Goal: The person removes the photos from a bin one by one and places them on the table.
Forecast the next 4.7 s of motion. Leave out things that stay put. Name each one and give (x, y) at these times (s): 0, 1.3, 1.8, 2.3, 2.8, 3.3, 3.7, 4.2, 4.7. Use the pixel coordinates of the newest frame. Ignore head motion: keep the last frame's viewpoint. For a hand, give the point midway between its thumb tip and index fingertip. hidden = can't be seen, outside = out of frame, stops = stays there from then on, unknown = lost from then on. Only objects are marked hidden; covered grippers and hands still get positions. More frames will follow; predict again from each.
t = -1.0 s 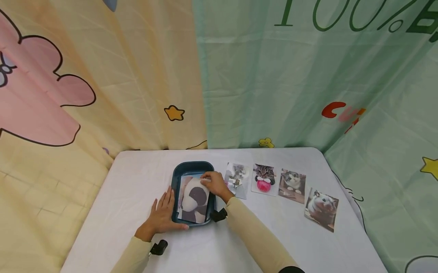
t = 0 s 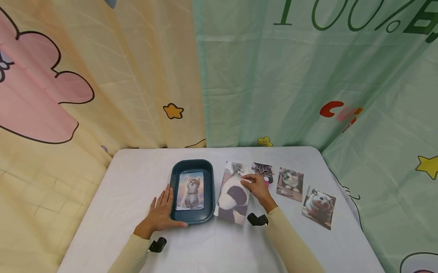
photo of a black and white rounded shape: (233, 197) (227, 217) stops
pastel photo of a sitting kitten: (190, 191) (190, 191) (190, 191) (191, 189) (190, 189) (188, 198) (188, 200) (189, 199) (195, 195)
right hand: (239, 181) (238, 195) (226, 179) (192, 178) (188, 178) (187, 185) (184, 188) (186, 184) (199, 178)

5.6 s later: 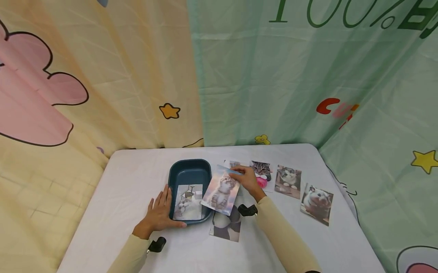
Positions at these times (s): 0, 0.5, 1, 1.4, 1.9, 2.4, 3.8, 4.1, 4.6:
pastel photo of a sitting kitten: (222, 190) (254, 206) (261, 217) stops
right hand: (229, 173) (257, 186) (261, 197) (263, 195) (241, 177) (201, 177) (183, 189) (181, 191) (186, 187)

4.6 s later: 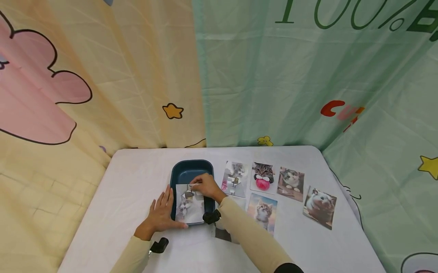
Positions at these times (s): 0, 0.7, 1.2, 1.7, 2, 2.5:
pale photo of a gray and white cat: (190, 204) (211, 193) (258, 203) (286, 220) (293, 227) (291, 230)
right hand: (188, 188) (216, 177) (262, 186) (290, 202) (296, 210) (295, 215)

